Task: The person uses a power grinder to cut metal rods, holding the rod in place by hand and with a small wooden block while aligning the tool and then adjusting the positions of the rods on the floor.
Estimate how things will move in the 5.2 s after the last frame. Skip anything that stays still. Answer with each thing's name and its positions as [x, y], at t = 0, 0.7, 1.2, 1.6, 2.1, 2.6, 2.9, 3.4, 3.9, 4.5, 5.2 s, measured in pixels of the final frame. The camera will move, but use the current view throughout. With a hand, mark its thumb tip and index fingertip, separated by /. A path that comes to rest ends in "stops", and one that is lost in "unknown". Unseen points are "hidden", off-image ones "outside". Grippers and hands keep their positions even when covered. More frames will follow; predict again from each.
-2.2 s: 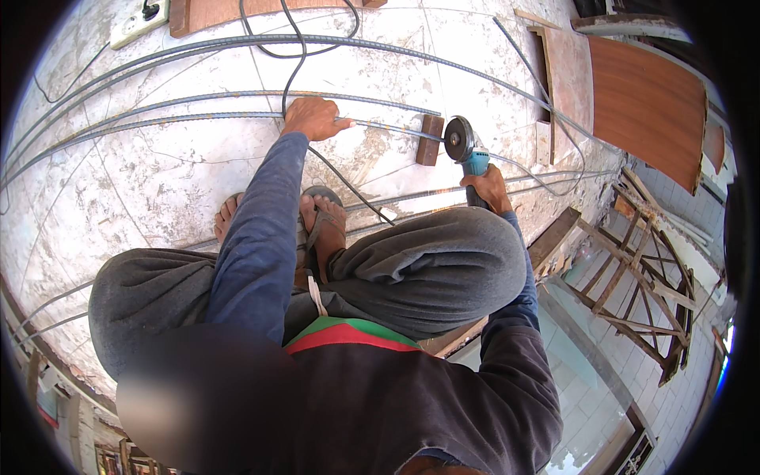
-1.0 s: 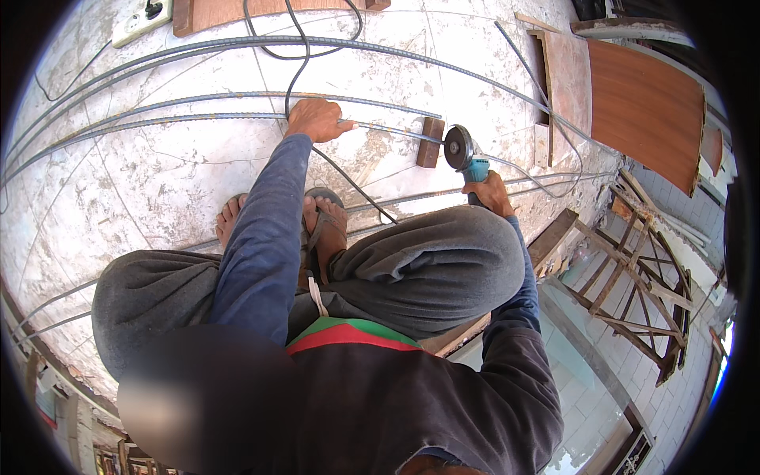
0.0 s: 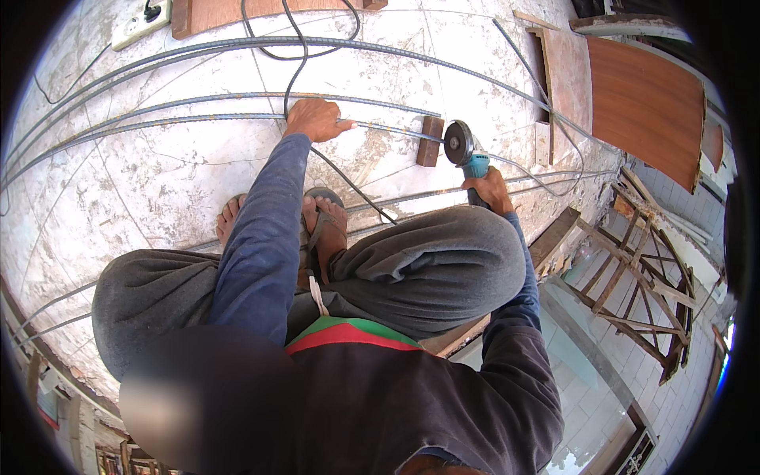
teal angle grinder: [473, 163] [471, 168] [472, 159] [472, 165] [476, 165] [473, 174] [482, 172] [524, 212] [569, 286] [558, 287] [541, 306]
long steel rebar rod: [268, 115] [268, 116] [269, 117] [267, 116] [268, 116] [266, 116] [270, 115] [268, 113] [259, 114] [248, 112] [268, 97]
U-shaped bent rebar piece: [579, 178] [579, 178] [579, 178] [579, 178] [579, 178] [579, 178] [579, 178] [579, 178] [579, 178] [579, 178] [594, 232]
left hand: [355, 125]/[328, 126] [355, 125]/[329, 126] [356, 125]/[328, 127] [355, 125]/[328, 126] [355, 126]/[328, 126] [355, 124]/[328, 124] [356, 125]/[329, 123] [353, 124]/[323, 123] [336, 122]/[309, 113] [332, 118]/[305, 111] [359, 101]/[315, 95]
right hand: [469, 184]/[476, 178] [467, 189]/[476, 182] [468, 181]/[477, 176] [470, 184]/[477, 179] [470, 185]/[477, 180] [466, 191]/[474, 187] [471, 185]/[484, 179] [482, 208]/[488, 208] [454, 236]/[445, 235] [448, 238]/[436, 235] [426, 240]/[425, 254]

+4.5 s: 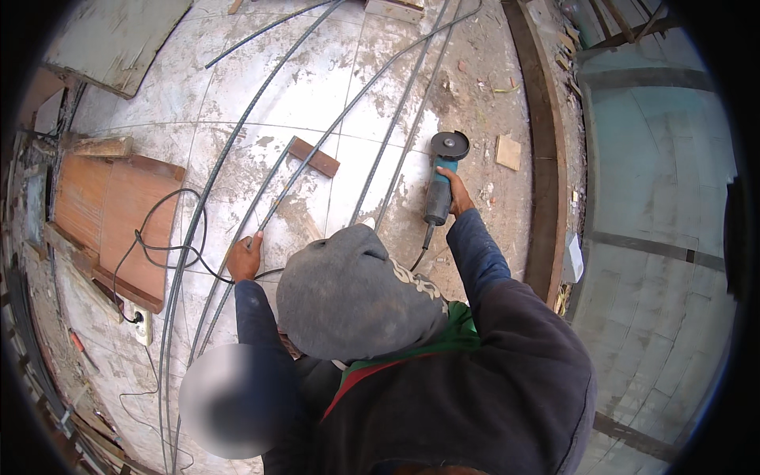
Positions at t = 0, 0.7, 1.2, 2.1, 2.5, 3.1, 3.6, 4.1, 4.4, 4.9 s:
teal angle grinder: [443, 176] [456, 184] [454, 186] [435, 189] stops
long steel rebar rod: [228, 291] [206, 287] [213, 283] [217, 273] [185, 272] [153, 296] [186, 288] [198, 291] [218, 281] [218, 284]
U-shaped bent rebar piece: [477, 9] [504, 2] outside outside outside outside [506, 9] outside outside outside
left hand: [262, 233]/[253, 245] [239, 228]/[228, 252] [245, 231]/[229, 228] [254, 225]/[239, 244] [209, 225]/[195, 253] [154, 246]/[140, 271] [203, 236]/[193, 256] [220, 232]/[211, 254] [231, 229]/[223, 240] [234, 245]/[224, 245]
right hand: [439, 170]/[433, 177] [431, 190]/[451, 195] [431, 188]/[454, 194] [434, 203]/[458, 201] [389, 60]/[404, 30] [356, 4]/outside [365, 107]/[372, 94] [434, 55]/[427, 40] [432, 82]/[434, 64] [344, 215]/[338, 201]

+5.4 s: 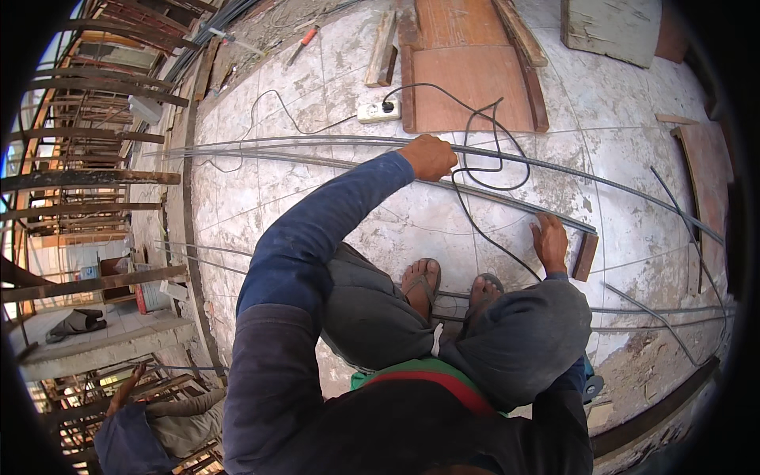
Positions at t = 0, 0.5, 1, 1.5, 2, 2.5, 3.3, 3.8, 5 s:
long steel rebar rod: [427, 179] [384, 176] [400, 181] [414, 185] stops
second long steel rebar rod: [433, 184] [375, 179] [389, 181] [412, 189] stops
black power cord: [463, 170] [463, 170] [463, 170] [463, 170] [463, 170] [463, 170] [585, 132] [670, 212] [676, 172]
left hand: [446, 177]/[439, 169] [412, 203]/[416, 181] [406, 214]/[405, 181] [403, 224]/[401, 184] [401, 226]/[398, 182] [410, 224]/[405, 180] [423, 216]/[420, 186] [431, 195]/[427, 188] [415, 213]/[415, 204]
right hand: [532, 228]/[539, 219] [537, 221]/[541, 207] [531, 221]/[535, 212] [532, 223]/[532, 219] [525, 221]/[527, 218] [529, 219]/[535, 214] [587, 141]/[568, 132] [714, 264]/[713, 233] [690, 160]/[682, 155]

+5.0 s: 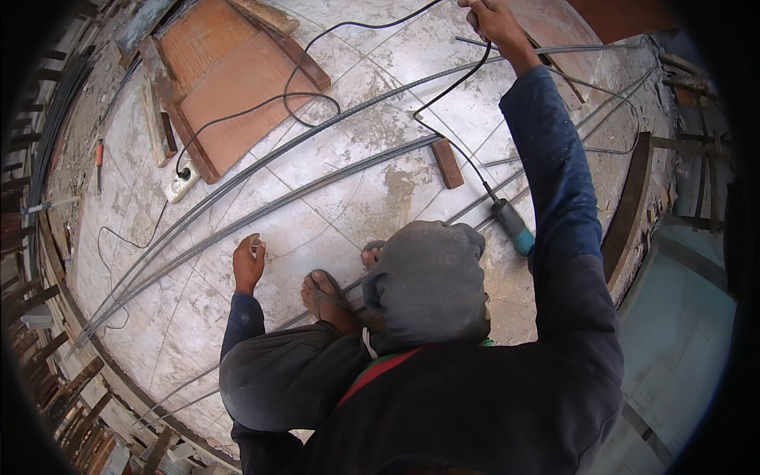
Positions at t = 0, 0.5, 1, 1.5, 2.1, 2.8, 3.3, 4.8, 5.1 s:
long steel rebar rod: [275, 203] [275, 203] [237, 221] [245, 216] [247, 220] [272, 213] [257, 214] stops
second long steel rebar rod: [277, 208] [277, 208] [240, 225] [248, 219] [250, 223] [274, 218] [259, 216] stops
black power cord: [481, 24] [426, 74] [442, 65] stops
left hand: [262, 246]/[257, 237] [267, 261]/[261, 254] [295, 281]/[272, 261] [299, 282]/[273, 258] [301, 285]/[275, 262] [292, 288]/[268, 263] [292, 286]/[270, 262] stops
right hand: [488, 2]/[475, 4] [430, 41]/[441, 26] [337, 175]/[332, 169] [338, 181]/[338, 167] [343, 183]/[338, 172] [330, 189]/[328, 177] [338, 182]/[335, 173] [337, 185]/[334, 174] [339, 190]/[336, 179]

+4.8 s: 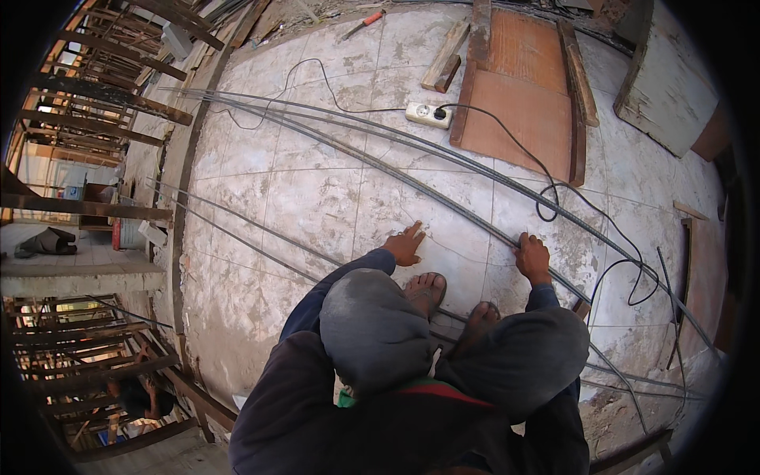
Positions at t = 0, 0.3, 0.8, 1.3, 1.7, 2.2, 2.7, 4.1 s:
long steel rebar rod: [433, 192] [435, 196] [453, 208] [430, 187] [426, 191] [437, 185] [425, 199] [457, 213]
second long steel rebar rod: [431, 196] [434, 200] [451, 212] [428, 192] [423, 195] [434, 189] [423, 203] [455, 215]
left hand: [419, 262]/[424, 233] [417, 262]/[423, 234] [411, 258]/[418, 231] [414, 257]/[420, 228] [418, 265]/[424, 236] [418, 262]/[424, 232] [431, 237]/[429, 217] [428, 231]/[430, 218]
right hand: [518, 252]/[524, 243] [516, 255]/[523, 247] [517, 256]/[517, 249] [514, 253]/[520, 243] [515, 259]/[523, 249] [524, 248]/[531, 240] [513, 264]/[525, 265] [506, 255]/[514, 242]

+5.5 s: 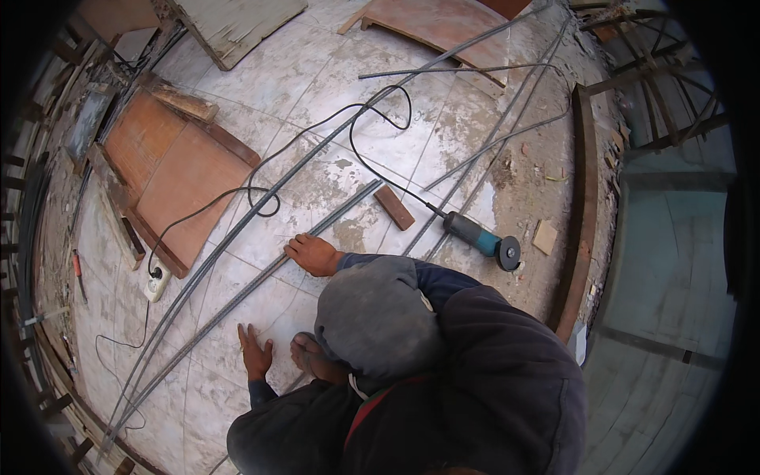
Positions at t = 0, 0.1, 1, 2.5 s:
long steel rebar rod: [240, 297] [242, 298] [252, 287] [261, 277]
second long steel rebar rod: [242, 299] [244, 300] [254, 291] [264, 280]
right hand: [302, 260]/[291, 248] [300, 259]/[293, 250] [303, 262]/[290, 248] [338, 263]/[345, 255]

